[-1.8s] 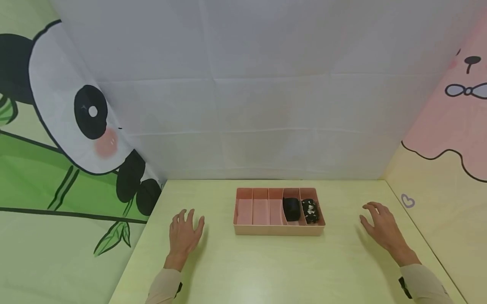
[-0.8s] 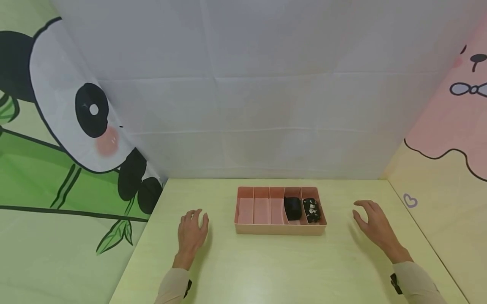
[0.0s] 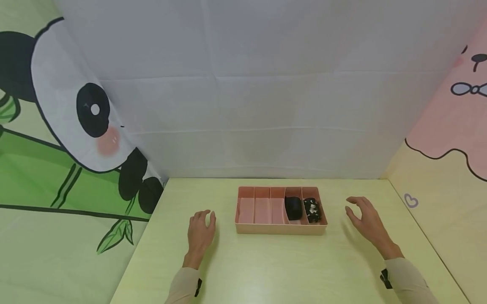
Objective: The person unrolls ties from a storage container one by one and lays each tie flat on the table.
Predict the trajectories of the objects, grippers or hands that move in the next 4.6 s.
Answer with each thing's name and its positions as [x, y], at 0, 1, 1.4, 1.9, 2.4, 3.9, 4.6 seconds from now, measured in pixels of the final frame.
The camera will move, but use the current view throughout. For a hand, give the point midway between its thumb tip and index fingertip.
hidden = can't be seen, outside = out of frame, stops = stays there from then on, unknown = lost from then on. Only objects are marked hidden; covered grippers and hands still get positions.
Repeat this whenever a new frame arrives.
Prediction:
left hand: [207, 212] [212, 210] [215, 210] [219, 208] [222, 208] [228, 211] [230, 212]
right hand: [339, 205] [326, 200] [321, 199] [315, 198] [310, 198] [299, 207] [299, 210]

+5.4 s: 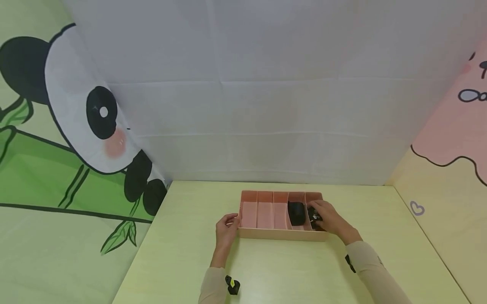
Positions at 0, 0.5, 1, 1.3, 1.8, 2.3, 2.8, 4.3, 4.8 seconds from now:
black floral tie: [315, 216] [316, 216] [316, 216] [317, 218] [317, 218] [317, 215] [317, 212] [319, 204] [319, 205]
right hand: [304, 213] [303, 213] [304, 214] [304, 215] [304, 213] [304, 210] [305, 208] [311, 199] [311, 201]

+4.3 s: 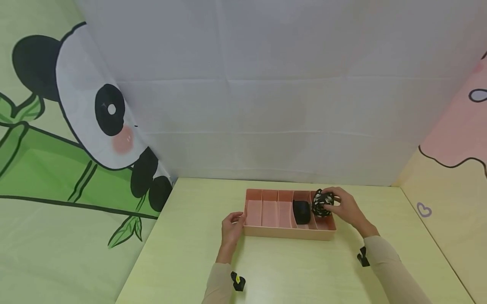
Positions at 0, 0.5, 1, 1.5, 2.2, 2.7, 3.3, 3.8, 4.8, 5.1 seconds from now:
black floral tie: [323, 203] [323, 204] [324, 206] [322, 209] [316, 214] [309, 217] [303, 221] [297, 222] [282, 231] [278, 233]
left hand: [238, 213] [237, 213] [238, 214] [238, 214] [237, 214] [237, 214] [235, 216] [234, 218] [234, 226] [235, 229]
right hand: [315, 199] [315, 200] [316, 203] [314, 205] [308, 210] [301, 214] [294, 218] [288, 219] [273, 228] [269, 230]

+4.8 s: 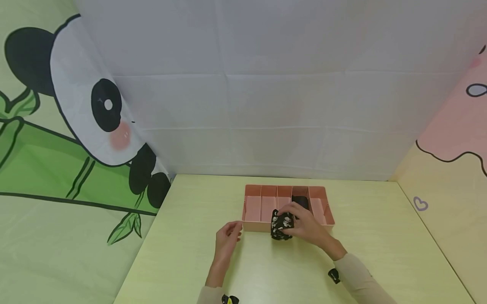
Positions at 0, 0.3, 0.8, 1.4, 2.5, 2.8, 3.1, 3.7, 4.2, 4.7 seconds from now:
black floral tie: [282, 225] [278, 227] [272, 229] [264, 234] [250, 242] [246, 244] [243, 247] [236, 249] [233, 247] [230, 248]
left hand: [234, 221] [235, 224] [236, 228] [236, 233] [232, 239] [231, 240] [230, 242] [225, 243] [223, 242] [220, 241]
right hand: [273, 222] [270, 224] [263, 227] [254, 232] [239, 239] [235, 242] [232, 244] [226, 245] [222, 243] [220, 243]

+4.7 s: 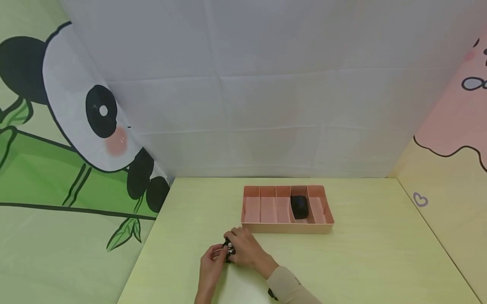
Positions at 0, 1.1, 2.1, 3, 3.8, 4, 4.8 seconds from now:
black floral tie: [230, 250] [225, 252] [229, 251] [233, 251] [236, 250] stops
right hand: [220, 245] [217, 246] [219, 246] [227, 247] [233, 246] [234, 245] [239, 244]

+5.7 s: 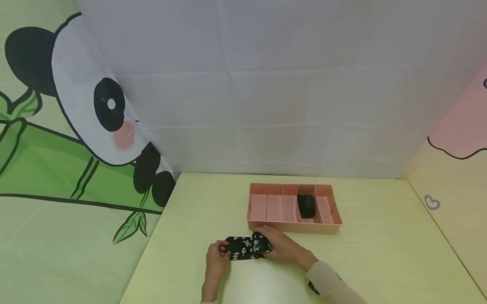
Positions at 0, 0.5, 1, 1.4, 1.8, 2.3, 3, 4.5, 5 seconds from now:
black floral tie: [248, 247] [251, 246] [251, 246] [253, 246] [255, 245] [258, 246] [261, 245] [266, 246] [269, 247]
left hand: [222, 248] [226, 241] [230, 241] stops
right hand: [251, 241] [253, 241] [254, 240] [256, 241] [260, 240] [265, 241] [271, 241] [282, 241] [286, 242]

